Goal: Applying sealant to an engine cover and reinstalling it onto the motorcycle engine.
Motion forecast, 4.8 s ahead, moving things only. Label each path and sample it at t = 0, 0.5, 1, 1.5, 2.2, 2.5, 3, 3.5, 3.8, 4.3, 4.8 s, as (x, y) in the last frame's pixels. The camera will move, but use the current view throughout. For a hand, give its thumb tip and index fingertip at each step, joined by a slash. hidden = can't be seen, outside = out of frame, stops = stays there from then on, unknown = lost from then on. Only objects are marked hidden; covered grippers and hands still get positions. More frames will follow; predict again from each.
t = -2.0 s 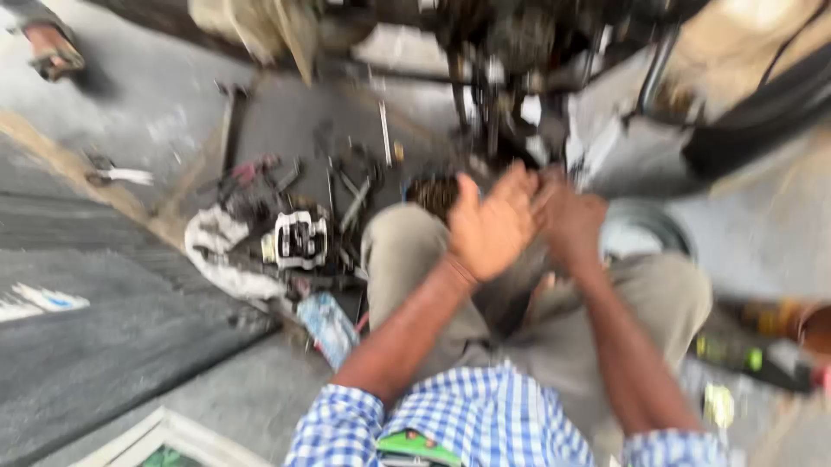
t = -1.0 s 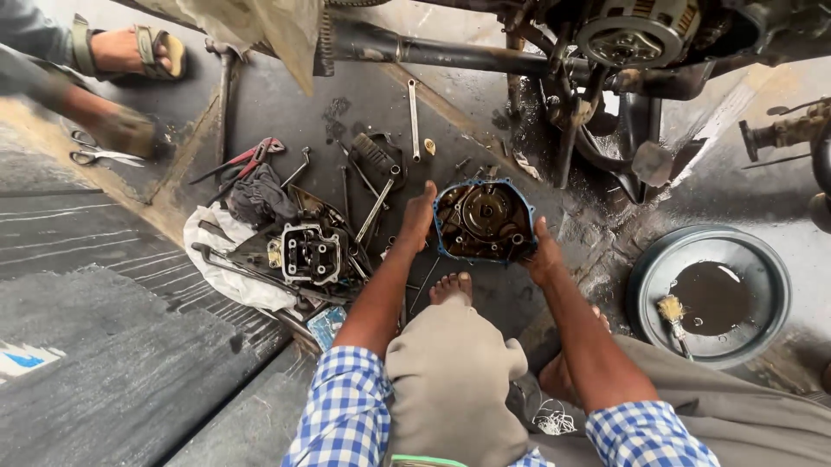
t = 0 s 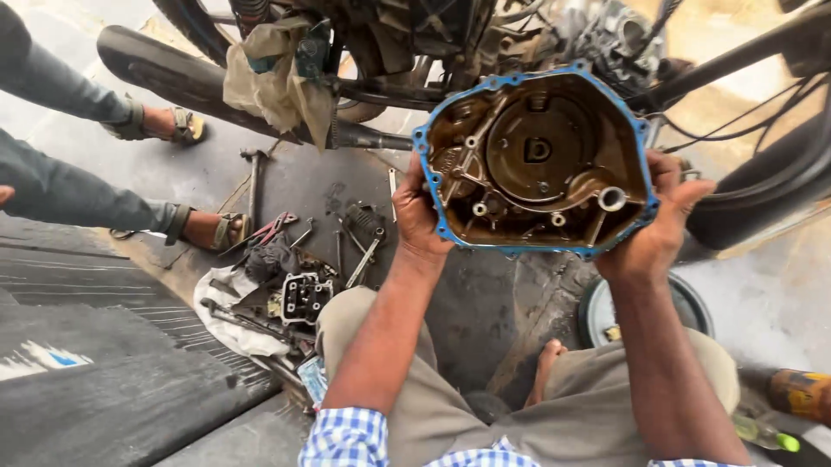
engine cover with blue gasket: (535, 161) outside outside (509, 20) outside outside (535, 39) (579, 59) (587, 60) (558, 72) (555, 55)
left hand: (415, 150)/(445, 132) (396, 136)/(428, 118) (422, 133)/(462, 118) (426, 125)/(463, 112) (437, 123)/(467, 108) (442, 120)/(469, 108) (440, 124)/(464, 111) (451, 132)/(480, 122) (452, 130)/(484, 121) (453, 137)/(484, 133) (447, 144)/(479, 140)
right hand: (712, 188)/(640, 166) (649, 152)/(594, 136) (627, 148)/(586, 136) (650, 152)/(603, 136) (646, 147)/(602, 132) (647, 149)/(603, 135) (666, 125)/(664, 115) (552, 84)/(562, 58) (546, 81)/(557, 76) (598, 62)/(601, 53) (600, 82)/(602, 69)

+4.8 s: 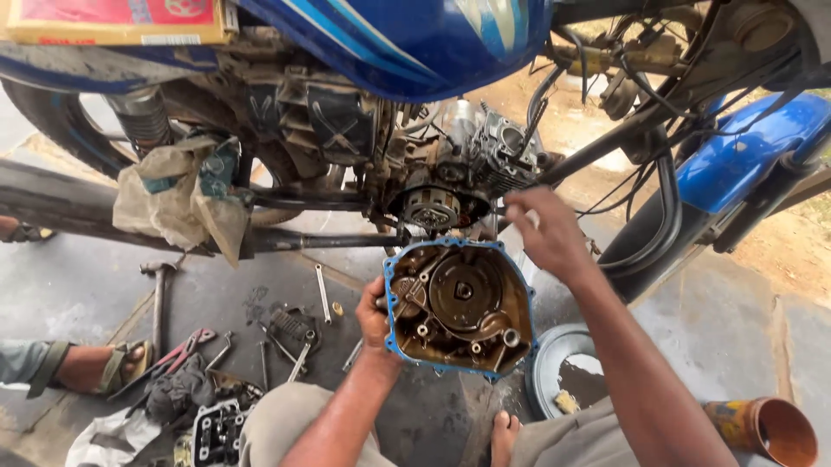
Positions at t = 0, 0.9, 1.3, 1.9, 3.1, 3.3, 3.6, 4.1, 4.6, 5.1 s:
engine cover with blue gasket: (458, 306) (478, 328) (466, 305) (453, 308) (399, 318) (397, 320) (395, 313) (402, 323) (402, 321) (465, 357)
left hand: (383, 276)/(413, 270) (392, 289)/(417, 286) (381, 282)/(406, 274) (381, 281)/(412, 270) (358, 287)/(383, 276) (360, 288)/(386, 278) (354, 285)/(383, 276) (363, 287)/(390, 278) (363, 284)/(392, 277) (413, 329)/(442, 325)
right hand: (508, 215)/(508, 202) (518, 248)/(521, 251) (575, 226)/(576, 220) (487, 251)/(491, 238) (413, 254)/(410, 245) (413, 257)/(411, 248) (443, 266)/(437, 242) (393, 274)/(371, 252) (395, 265)/(374, 243) (549, 346)/(530, 349)

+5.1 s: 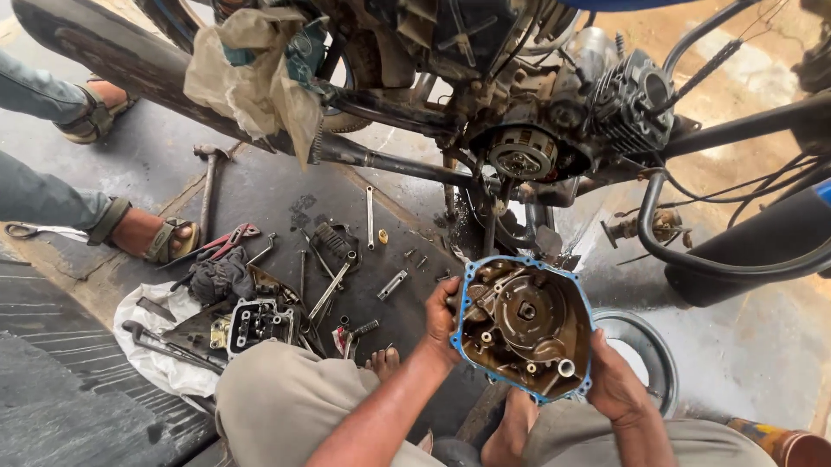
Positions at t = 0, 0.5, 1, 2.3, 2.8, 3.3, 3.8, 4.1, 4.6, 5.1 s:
engine cover with blue gasket: (523, 327) (547, 255) (475, 292) (501, 351) stops
red and white sealant tube: (341, 340) (341, 340) (341, 340) hidden (374, 323) (482, 311) (431, 347) (480, 370) (630, 373) (631, 343)
left hand: (457, 278)/(491, 282) (481, 216)/(500, 226) (404, 257)/(427, 260) (328, 311)/(331, 313) (383, 317)/(375, 308) (445, 356)/(443, 344) (452, 344)/(460, 339) (464, 339)/(475, 344) (572, 355)/(556, 376) (574, 338)/(559, 351)
right hand: (597, 331)/(569, 326) (611, 256)/(580, 255) (556, 286)/(520, 287) (521, 308)/(523, 321) (422, 312)/(414, 302) (540, 269)/(534, 268) (527, 324)/(524, 317) (528, 356)/(508, 331) (576, 348)/(560, 335) (579, 328)/(569, 340)

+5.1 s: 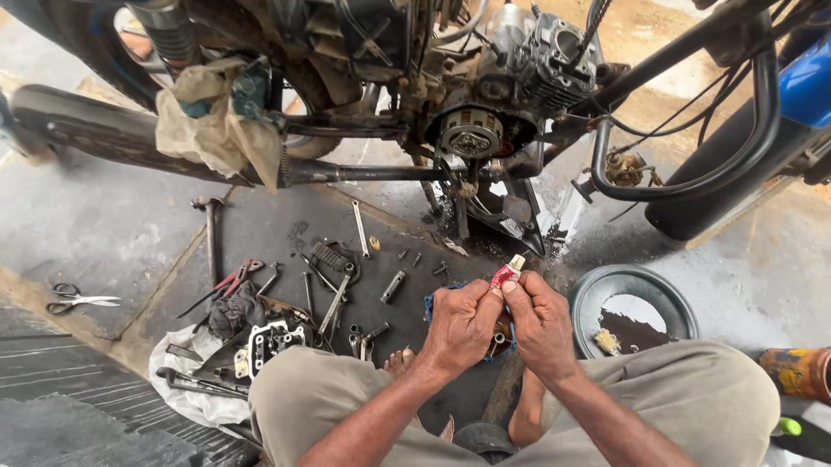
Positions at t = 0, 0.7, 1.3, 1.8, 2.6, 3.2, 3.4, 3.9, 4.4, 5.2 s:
red and white sealant tube: (506, 275) (511, 280) (510, 283) (499, 271) (495, 270) (501, 268) (493, 268) (494, 270) (482, 265) (475, 265)
left hand: (498, 290)/(493, 306) (496, 296)/(498, 315) (494, 287)/(496, 302) (483, 286)/(495, 307) (492, 293)/(491, 315) (488, 287)/(496, 272) (485, 285)/(491, 276) (482, 285)/(486, 276) (472, 282)/(478, 277) (472, 288)/(476, 276)
right hand: (508, 282)/(505, 296) (520, 285)/(516, 246) (513, 282)/(512, 282) (495, 299)/(487, 299) (504, 290)/(493, 293) (500, 288)/(492, 290) (497, 286)/(488, 292) (496, 287)/(486, 291) (484, 304)/(492, 270) (484, 301)/(476, 266)

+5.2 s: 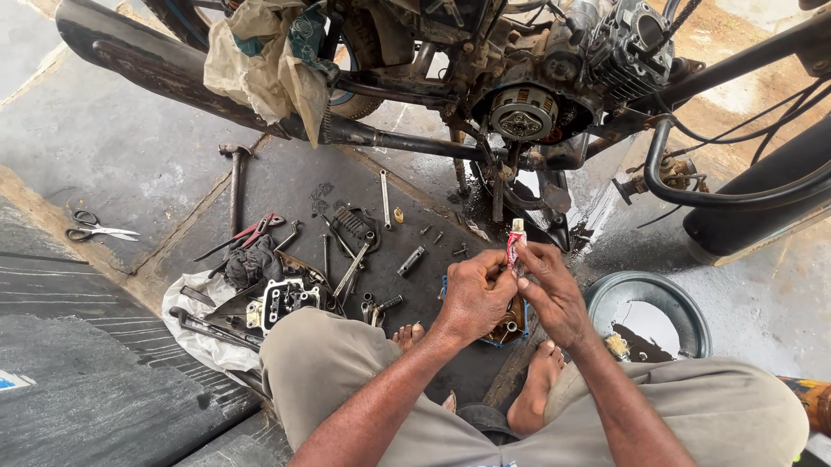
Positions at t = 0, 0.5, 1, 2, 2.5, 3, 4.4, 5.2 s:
red and white sealant tube: (515, 246) (519, 250) (517, 253) (503, 258) (472, 283) (408, 260) (398, 247) (398, 247)
left hand: (511, 270)/(515, 258) (510, 274)/(519, 265) (509, 269)/(516, 266) (499, 287)/(500, 273) (472, 319)/(471, 307) (415, 290)/(411, 282) (438, 274)/(439, 258) (455, 283)/(451, 260)
right hand: (519, 284)/(515, 248) (522, 286)/(506, 257) (515, 285)/(504, 261) (500, 289)/(496, 277) (472, 334)/(467, 318) (497, 292)/(493, 281) (503, 264)/(509, 238) (454, 263)/(440, 255)

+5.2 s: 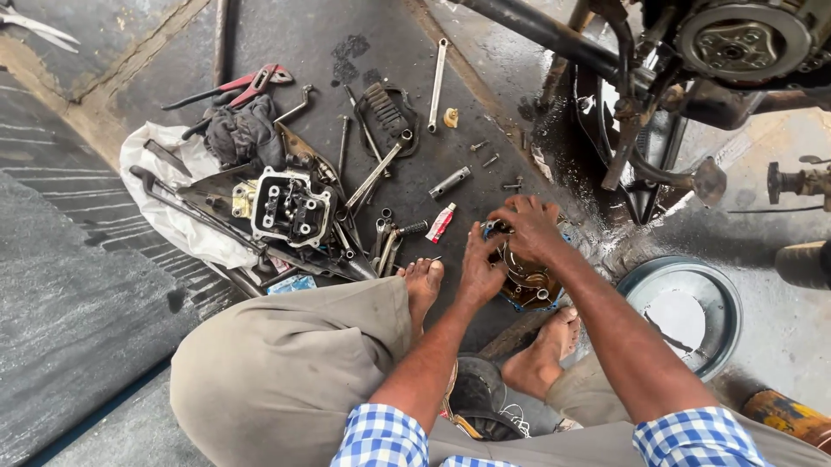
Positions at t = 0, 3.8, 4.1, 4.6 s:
dark grey rag: (243, 132) (180, 177) (356, 120) (479, 190)
left hand: (502, 266)/(505, 233) (129, 188)/(132, 183) (351, 142)/(348, 129) (491, 203)/(482, 189)

